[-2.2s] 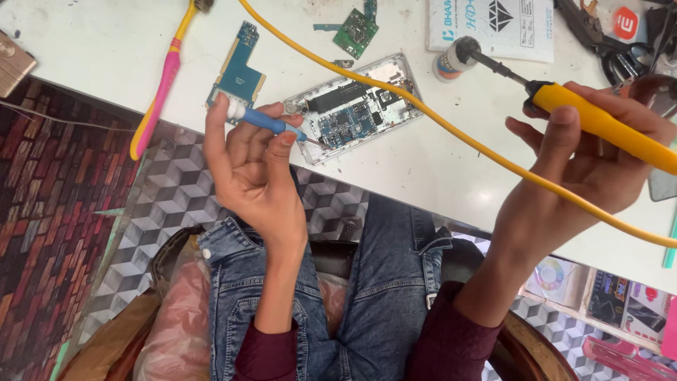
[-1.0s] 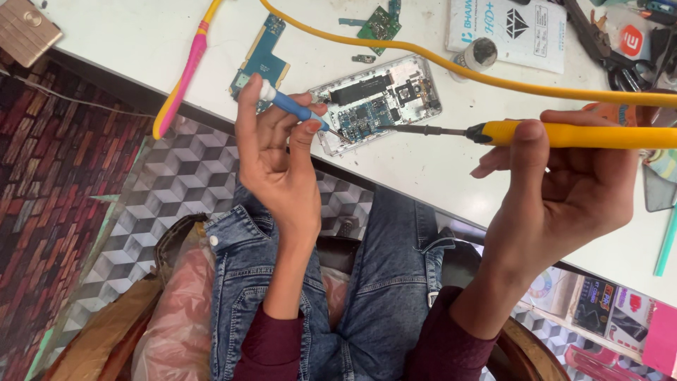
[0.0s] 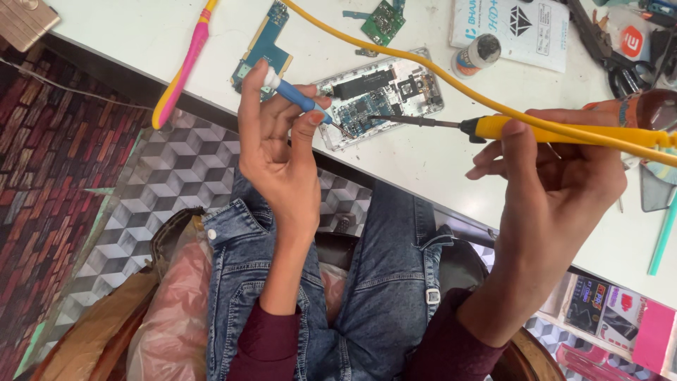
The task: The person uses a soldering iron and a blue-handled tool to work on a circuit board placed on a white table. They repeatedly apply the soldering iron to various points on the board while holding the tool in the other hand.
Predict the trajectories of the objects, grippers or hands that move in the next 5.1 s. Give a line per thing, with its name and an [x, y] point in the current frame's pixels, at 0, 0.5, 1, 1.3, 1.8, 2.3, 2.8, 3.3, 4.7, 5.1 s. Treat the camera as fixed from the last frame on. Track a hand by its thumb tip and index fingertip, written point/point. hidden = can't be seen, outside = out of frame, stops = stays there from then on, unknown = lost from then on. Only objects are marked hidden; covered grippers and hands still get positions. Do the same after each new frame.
yellow soldering iron: [534, 130] [534, 131] [521, 117] [516, 113] [519, 111] [520, 111] [529, 115] [530, 117] stops
blue-handled screwdriver: [301, 101] [303, 103] [357, 117] [361, 121] [344, 117] [350, 118] stops
left hand: [312, 109]/[265, 73] [310, 111]/[269, 77] [347, 124]/[357, 96] [350, 127]/[361, 99] [343, 126]/[337, 96] [347, 123]/[346, 95] [346, 124]/[341, 93] stops
right hand: [521, 119]/[531, 113] [511, 120]/[531, 112] [480, 104]/[508, 88] [479, 109]/[502, 95] [484, 108]/[509, 92] [490, 106]/[511, 96] [495, 110]/[510, 95] [497, 109]/[510, 97] stops

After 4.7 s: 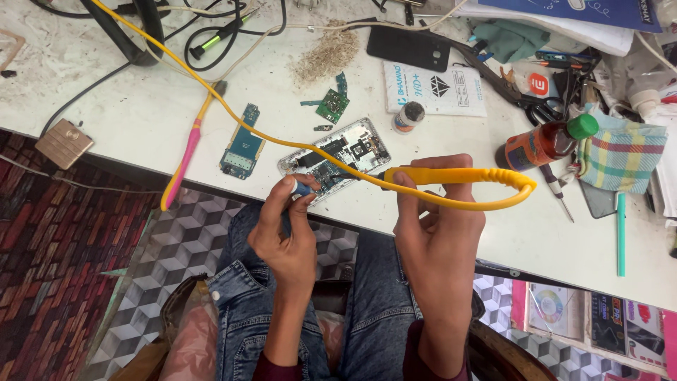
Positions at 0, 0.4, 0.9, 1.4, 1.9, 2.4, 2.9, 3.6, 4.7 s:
yellow soldering iron: [427, 176] [428, 176] [428, 175] [431, 180] [442, 180] [524, 178] [493, 167] [467, 176] [446, 174]
right hand: [400, 174]/[413, 161] [401, 175]/[413, 163] [402, 173]/[413, 162] [404, 176]/[416, 165] [415, 182]/[425, 168] [504, 165]/[525, 160] [471, 153]/[487, 146] [442, 165]/[465, 152] [422, 165]/[438, 160]

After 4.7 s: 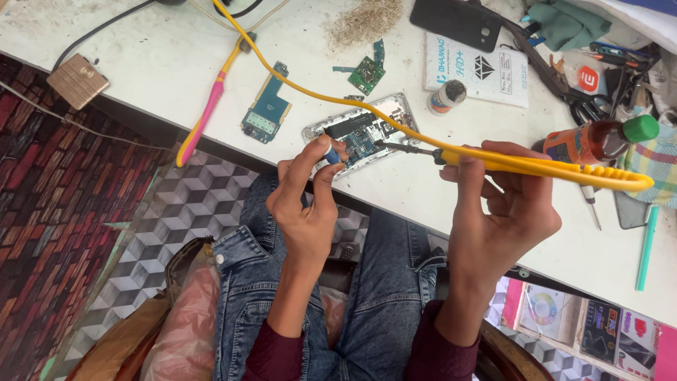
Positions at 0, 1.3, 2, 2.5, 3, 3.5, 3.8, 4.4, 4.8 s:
left hand: [335, 163]/[326, 136] [330, 161]/[320, 132] [330, 161]/[320, 132] [327, 160]/[313, 131] [328, 162]/[318, 132] stops
right hand: [472, 149]/[491, 145] [467, 153]/[489, 154] [470, 153]/[491, 152] [468, 156]/[492, 152] [467, 153]/[490, 152] [469, 155]/[491, 153] [465, 154]/[490, 153] [458, 155]/[481, 156] [462, 156]/[487, 160]

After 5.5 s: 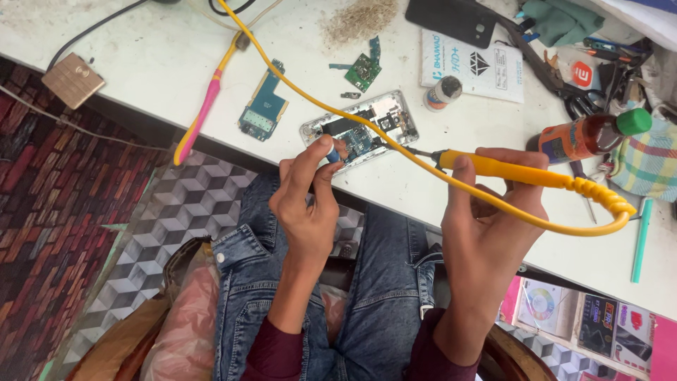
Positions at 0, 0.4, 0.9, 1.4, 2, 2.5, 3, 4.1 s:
yellow soldering iron: [491, 167] [493, 169] [493, 169] [499, 169] [557, 183] [535, 165] [531, 161] [492, 161]
right hand: [463, 160]/[485, 156] [462, 160]/[486, 153] [463, 159]/[479, 157] [468, 160]/[485, 158] [533, 158]/[554, 160] [521, 145]/[533, 147] [514, 140]/[525, 145] [469, 146]/[489, 143]

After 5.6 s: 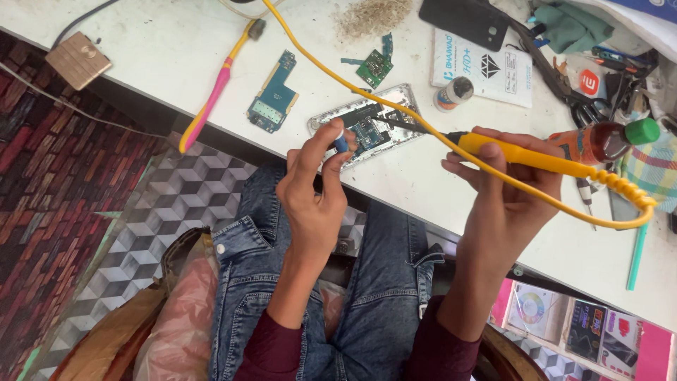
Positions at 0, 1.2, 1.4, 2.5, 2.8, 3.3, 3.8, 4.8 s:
yellow soldering iron: [508, 152] [495, 150] [497, 151] [493, 150] [491, 150] [487, 148] [481, 147] [481, 148]
blue-handled screwdriver: [341, 143] [336, 141] [337, 141] [333, 139] [331, 139] [330, 140] stops
left hand: [340, 152]/[333, 124] [338, 151]/[329, 123] [339, 152]/[330, 123] [333, 150]/[324, 120] [331, 150]/[322, 120] [330, 151]/[320, 119] stops
right hand: [494, 142]/[509, 134] [477, 139]/[491, 131] [480, 140]/[494, 133] [476, 139]/[494, 132] [476, 137]/[489, 132] [473, 137]/[487, 129] [461, 136]/[474, 137] [469, 135]/[482, 131]

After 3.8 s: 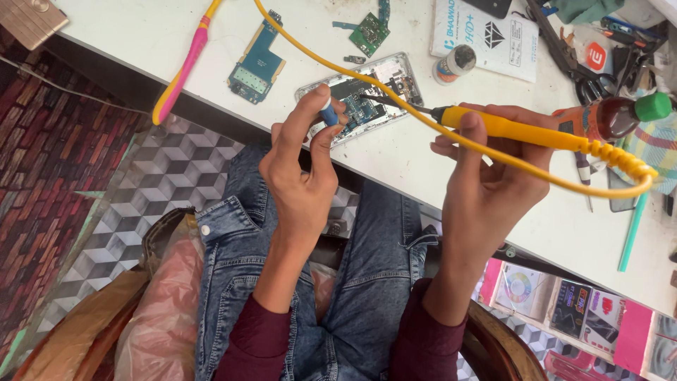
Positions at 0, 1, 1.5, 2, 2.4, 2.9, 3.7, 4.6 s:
yellow soldering iron: [497, 126] [497, 128] [492, 129] [494, 126] [490, 103] [497, 72] [474, 125] [456, 43]
right hand: [475, 113]/[489, 115] [485, 112]/[499, 109] [471, 118]/[491, 114] [469, 113]/[489, 113] [462, 97]/[497, 86] [453, 87]/[480, 70] [444, 122]/[463, 115] [410, 52]/[425, 37]

